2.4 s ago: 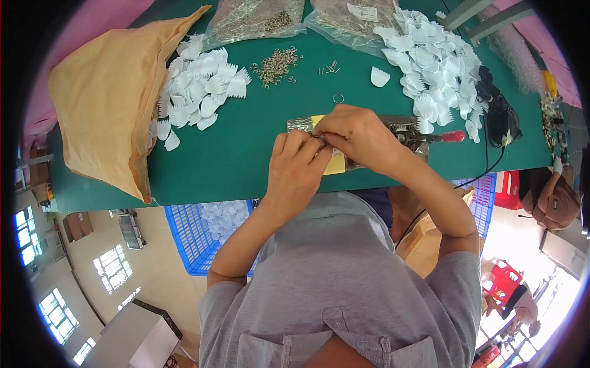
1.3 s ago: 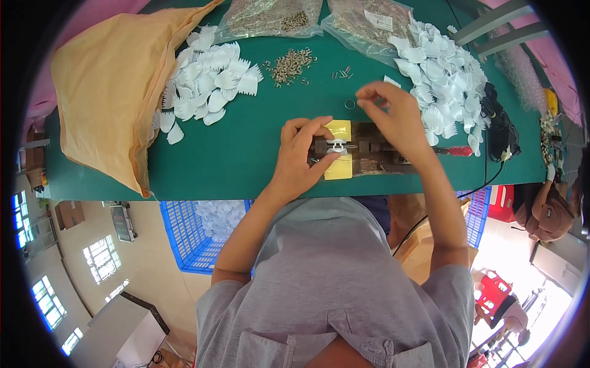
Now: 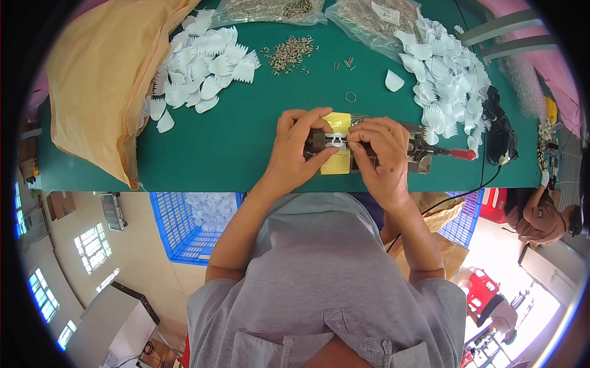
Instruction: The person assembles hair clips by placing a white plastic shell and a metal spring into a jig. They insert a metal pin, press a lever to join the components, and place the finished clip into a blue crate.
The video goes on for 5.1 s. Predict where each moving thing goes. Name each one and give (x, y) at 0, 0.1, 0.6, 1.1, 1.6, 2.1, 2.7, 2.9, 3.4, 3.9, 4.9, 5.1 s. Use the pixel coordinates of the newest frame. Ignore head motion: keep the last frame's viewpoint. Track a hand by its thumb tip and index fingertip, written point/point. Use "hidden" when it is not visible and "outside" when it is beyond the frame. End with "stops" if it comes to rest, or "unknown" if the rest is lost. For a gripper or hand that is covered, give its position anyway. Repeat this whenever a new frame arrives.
small metal spring: hidden hidden (307, 71) (336, 104) (342, 138) (341, 138) (343, 135) (338, 134) (338, 134) (338, 134) (334, 141) (335, 142)
left hand: (330, 149)/(329, 109) (330, 149)/(328, 114) (335, 151)/(334, 133) (338, 154)/(336, 134) (334, 152)/(333, 133) (332, 152)/(334, 134) (337, 151)/(337, 140) (335, 151)/(334, 140) (328, 147)/(331, 140) (329, 148)/(332, 138) (329, 148)/(329, 126) (329, 149)/(331, 123)
right hand: (354, 146)/(355, 135) (363, 144)/(365, 127) (313, 73)/(314, 69) (340, 104)/(342, 101) (348, 144)/(347, 136) (348, 143)/(351, 140) (346, 138)/(349, 133) (344, 137)/(347, 132) (493, 160)/(508, 157) (348, 134)/(343, 124) (478, 148)/(469, 126) (474, 144)/(461, 125)

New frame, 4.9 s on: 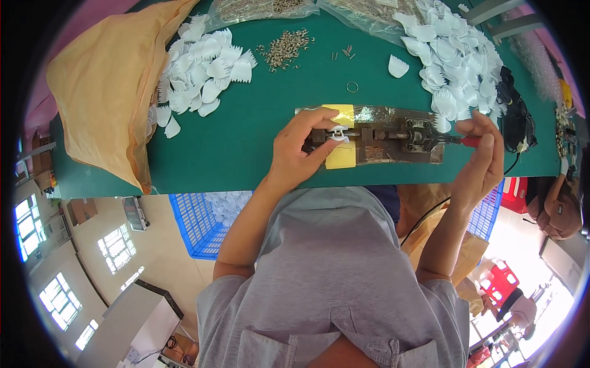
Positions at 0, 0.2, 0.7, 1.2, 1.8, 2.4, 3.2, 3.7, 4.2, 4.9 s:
red-handled press lever: (471, 142) (471, 142) (471, 143) (471, 140) (473, 143) (459, 141) (459, 141) (459, 141) (459, 141) (489, 147)
thin metal pin: (351, 134) (352, 135) (352, 136) (354, 133) hidden hidden (363, 163) (349, 135) stops
left hand: (335, 141)/(332, 118) (334, 142)/(332, 116) (341, 144)/(337, 128) stops
right hand: (492, 136)/(481, 111) (488, 131)/(473, 110) (489, 134)/(471, 112) (480, 132)/(469, 113) (463, 126)/(460, 115) (432, 151)/(448, 143) (366, 165)/(373, 159) (356, 137)/(356, 132) (354, 137)/(355, 132) (484, 151)/(484, 139)

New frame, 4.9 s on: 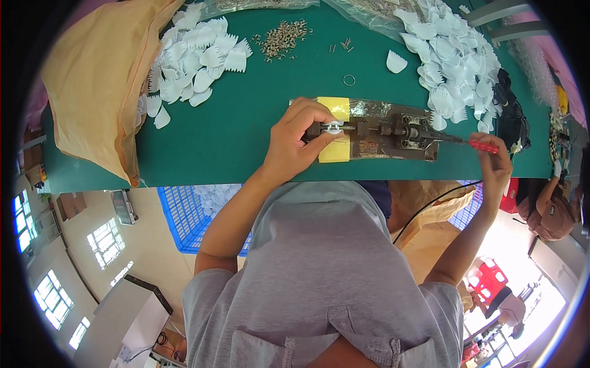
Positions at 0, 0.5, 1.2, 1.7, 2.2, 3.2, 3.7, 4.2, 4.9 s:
red-handled press lever: (483, 146) (480, 140) (463, 141) (460, 140) (455, 140) stops
white toothed clip shell: (395, 63) (395, 63) (395, 63) (394, 66) (335, 120) stops
white toothed clip shell: (235, 61) (235, 61) (237, 61) (281, 125) (331, 167) (330, 144) (329, 132) (330, 131) (334, 133)
left hand: (335, 133)/(331, 123) (332, 134)/(327, 124) (236, 71)/(238, 48) (284, 122)/(282, 110) (335, 187)/(333, 172) (327, 143)/(325, 141) (327, 137)/(324, 92) (328, 139)/(331, 105) (333, 140)/(331, 112)
right hand: (478, 150)/(478, 138) (502, 134)/(490, 118) (478, 130)/(474, 123) (398, 75)/(392, 61) (348, 122)/(347, 116) (340, 123)/(336, 118) (346, 133)/(345, 122) (345, 133)/(346, 126) (356, 53)/(356, 48)

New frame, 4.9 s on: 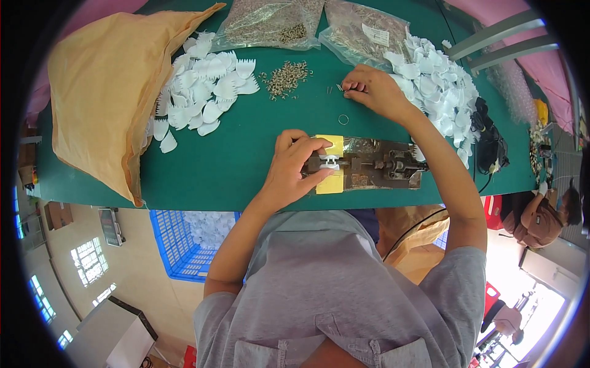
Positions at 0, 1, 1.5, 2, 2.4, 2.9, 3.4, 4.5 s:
thin metal pin: (342, 89) (342, 161) (345, 163) (347, 161) (347, 162) (346, 160) (347, 160) hidden
small metal spring: hidden hidden hidden (306, 80) (313, 74) (318, 89) (327, 91) (331, 156)
right hand: (349, 93)/(349, 88) (348, 165)/(348, 158) (329, 96)/(324, 89) (307, 82)/(310, 75) (317, 85)/(322, 81) (325, 90)/(323, 85) (329, 94)/(326, 83) (337, 158)/(338, 154)

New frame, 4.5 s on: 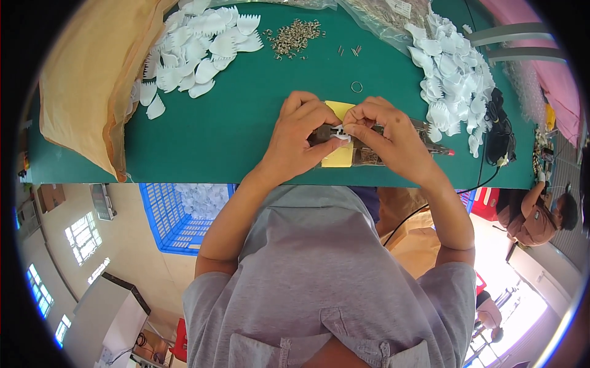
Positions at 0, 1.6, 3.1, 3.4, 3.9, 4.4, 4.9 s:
red-handled press lever: (449, 153) (461, 153) (449, 152) stops
white toothed clip shell: hidden hidden (216, 43) (273, 78) (296, 98) (318, 118) (337, 136)
white toothed clip shell: hidden hidden hidden (427, 73) (380, 64) (337, 116) (334, 127)
white toothed clip shell: hidden hidden hidden (416, 58) (351, 63) (303, 91) (303, 91)
white toothed clip shell: hidden hidden hidden (417, 35) (382, 41) stops
left hand: (339, 141)/(333, 126) (339, 141)/(334, 129) (209, 50)/(212, 38) (261, 87)/(266, 69) (325, 164)/(345, 153) (324, 151)/(342, 142) (324, 141)/(324, 98)
right hand: (349, 131)/(349, 126) (454, 156)/(456, 148) (464, 123)/(458, 118) (423, 73)/(427, 65) (388, 77)/(377, 66) (346, 118)/(337, 103) (346, 131)/(347, 128)

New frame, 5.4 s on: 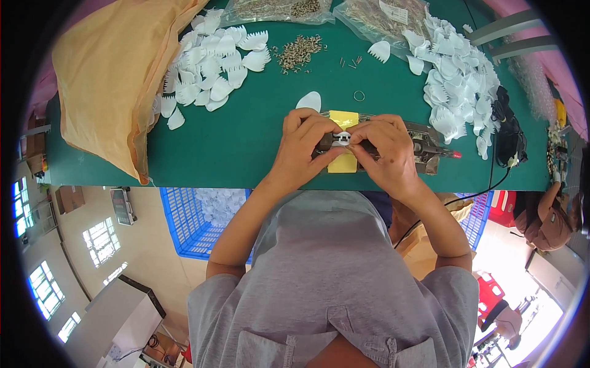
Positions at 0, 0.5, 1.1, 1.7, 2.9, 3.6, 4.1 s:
small metal spring: hidden hidden hidden (333, 66) (345, 135) (367, 103) (350, 133)
right hand: (355, 144)/(356, 137) (354, 134)/(355, 130) (360, 127)/(358, 123) (337, 65)/(339, 62) (354, 140)/(353, 130) (373, 108)/(370, 104) (354, 133)/(355, 130)

